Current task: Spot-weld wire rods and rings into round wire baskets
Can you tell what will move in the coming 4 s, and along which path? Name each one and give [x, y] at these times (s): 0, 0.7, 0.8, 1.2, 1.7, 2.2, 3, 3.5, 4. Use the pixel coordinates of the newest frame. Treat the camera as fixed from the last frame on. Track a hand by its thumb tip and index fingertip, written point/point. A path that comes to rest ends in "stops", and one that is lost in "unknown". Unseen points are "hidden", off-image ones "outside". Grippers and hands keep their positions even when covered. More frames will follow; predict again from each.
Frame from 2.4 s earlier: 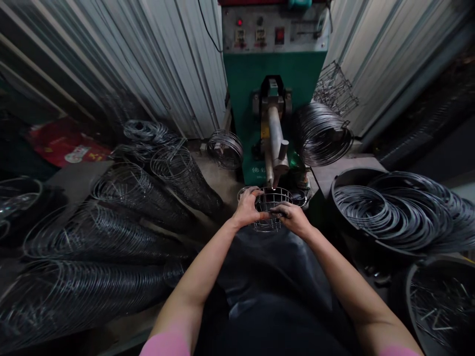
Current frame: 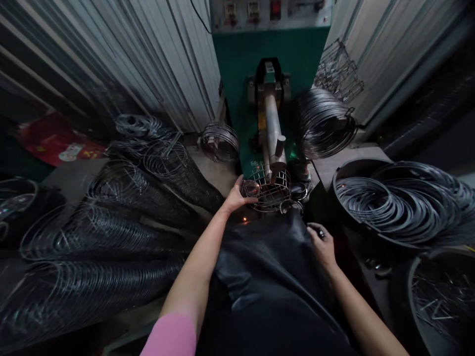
round wire basket frame: [267, 190] [271, 214] [273, 216] [273, 220] [270, 212] [270, 204] [276, 193] [272, 193] [272, 193]
bunch of short wire rods: [319, 232] [286, 221] [287, 220] [284, 230] [279, 215] [279, 201] [300, 238] [298, 236] [297, 234]
left hand: [258, 199]/[244, 174] [270, 234]/[266, 199] [272, 235]/[271, 205] [271, 235]/[268, 213] [270, 223]/[267, 201] [270, 206]/[266, 187] [263, 196]/[251, 169] [107, 171]/[103, 173] [210, 199]/[200, 176]
right hand: [308, 229]/[307, 227] [284, 227]/[281, 220] [284, 225]/[279, 218] [281, 238]/[273, 229] [279, 221]/[270, 217] [278, 203]/[270, 201] [296, 240]/[293, 235] unknown

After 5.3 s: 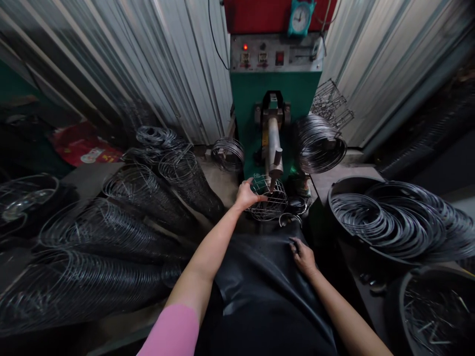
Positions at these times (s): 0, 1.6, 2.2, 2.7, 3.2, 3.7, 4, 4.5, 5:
round wire basket frame: [268, 199] [266, 199] [264, 198] [262, 198] [259, 213] [270, 225] [271, 221] [268, 220] [269, 211]
bunch of short wire rods: [294, 245] [295, 247] [296, 244] [306, 242] [319, 251] [286, 232] [279, 228] [276, 224] [276, 213]
right hand: [292, 245]/[288, 239] [293, 245]/[289, 238] [289, 242]/[292, 236] [307, 236]/[306, 233] [311, 248]/[309, 244] [281, 243]/[279, 234] [276, 231]/[271, 226] [275, 228]/[267, 224] [276, 215]/[267, 213]

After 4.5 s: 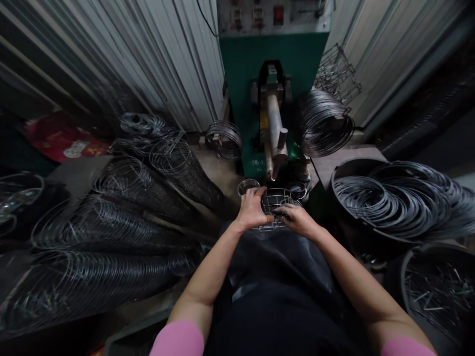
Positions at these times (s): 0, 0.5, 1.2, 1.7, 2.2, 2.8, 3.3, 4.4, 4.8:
round wire basket frame: [272, 208] [271, 198] [269, 191] [269, 187] [269, 194] [270, 205] [275, 207] [274, 207] [270, 198]
bunch of short wire rods: [281, 212] [280, 201] [283, 189] [298, 230] [310, 219] [311, 229] [298, 216] [283, 213] [278, 199]
left hand: [272, 217]/[268, 188] [270, 204]/[266, 177] [272, 191]/[264, 168] [271, 183]/[261, 162] unknown
right hand: [279, 216]/[270, 212] [280, 203]/[270, 201] [279, 192]/[277, 186] [297, 226]/[296, 223] [312, 217]/[312, 214] [306, 222]/[305, 219] [294, 224]/[294, 214] [280, 215]/[273, 214] [276, 201]/[269, 200]

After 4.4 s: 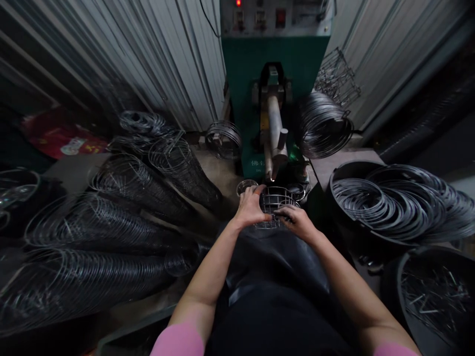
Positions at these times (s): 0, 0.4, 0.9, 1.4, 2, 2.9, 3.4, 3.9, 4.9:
round wire basket frame: [273, 208] [269, 198] [268, 192] [268, 188] [270, 188] [272, 188] [266, 210] [271, 214] [270, 198]
bunch of short wire rods: [282, 214] [278, 200] [280, 188] [296, 222] [301, 226] [309, 252] [296, 223] [283, 214] [278, 200]
left hand: [270, 217]/[266, 187] [268, 203]/[262, 177] [269, 194]/[261, 170] [269, 187]/[260, 164] [268, 186]/[260, 164] [262, 205]/[258, 183] [263, 221]/[253, 193] [271, 224]/[266, 194] [270, 206]/[263, 178]
right hand: [279, 216]/[272, 214] [275, 201]/[268, 200] [276, 192]/[269, 190] [291, 218]/[290, 214] [299, 222]/[296, 220] [303, 257]/[298, 247] [292, 235]/[289, 223] [279, 217]/[275, 215] [278, 203]/[269, 202]

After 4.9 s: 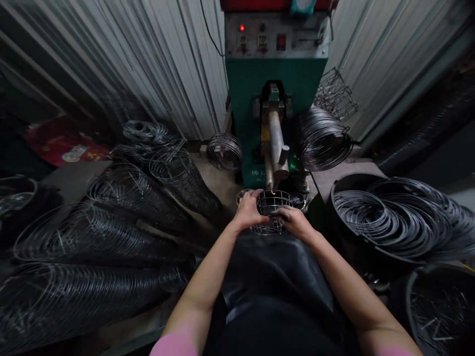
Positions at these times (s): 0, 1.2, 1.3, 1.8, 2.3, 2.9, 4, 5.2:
round wire basket frame: [270, 212] [269, 198] [269, 198] [273, 209] [271, 211] [269, 208] [274, 225] [269, 210]
bunch of short wire rods: [278, 214] [296, 239] [297, 243] [298, 265] [296, 266] [304, 204] [287, 225] [277, 209]
left hand: [271, 220]/[264, 191] [269, 198]/[257, 176] [269, 198]/[257, 176] [271, 213]/[261, 186] [272, 212]/[259, 186] [260, 224]/[245, 197] [273, 239]/[268, 207] [270, 214]/[265, 187]
right hand: [279, 217]/[269, 215] [292, 238]/[290, 236] [293, 239]/[291, 237] [296, 261]/[292, 258] [297, 258]/[293, 257] [303, 200]/[303, 196] [283, 233]/[279, 226] [278, 213]/[268, 211]

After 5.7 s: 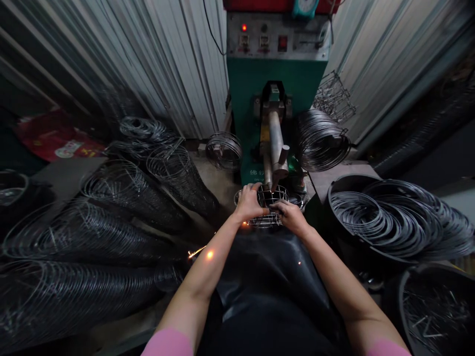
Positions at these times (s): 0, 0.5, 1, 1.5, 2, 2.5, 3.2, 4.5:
round wire basket frame: [267, 207] [267, 199] [269, 202] [271, 210] [269, 206] [271, 207] [246, 217] [261, 279]
bunch of short wire rods: [276, 208] [287, 208] [295, 255] [295, 257] hidden hidden hidden hidden
left hand: [268, 210]/[262, 184] [268, 200]/[260, 177] [269, 202]/[260, 178] [270, 213]/[262, 186] [266, 185]/[259, 190] [245, 195]/[248, 191] [157, 261]/[166, 256] [244, 249]/[245, 235]
right hand: [278, 211]/[267, 207] [281, 207]/[277, 200] [289, 251]/[285, 250] [290, 253]/[285, 252] [278, 187]/[274, 188] [278, 183]/[277, 184] [255, 206]/[257, 208] [309, 250]/[310, 254]

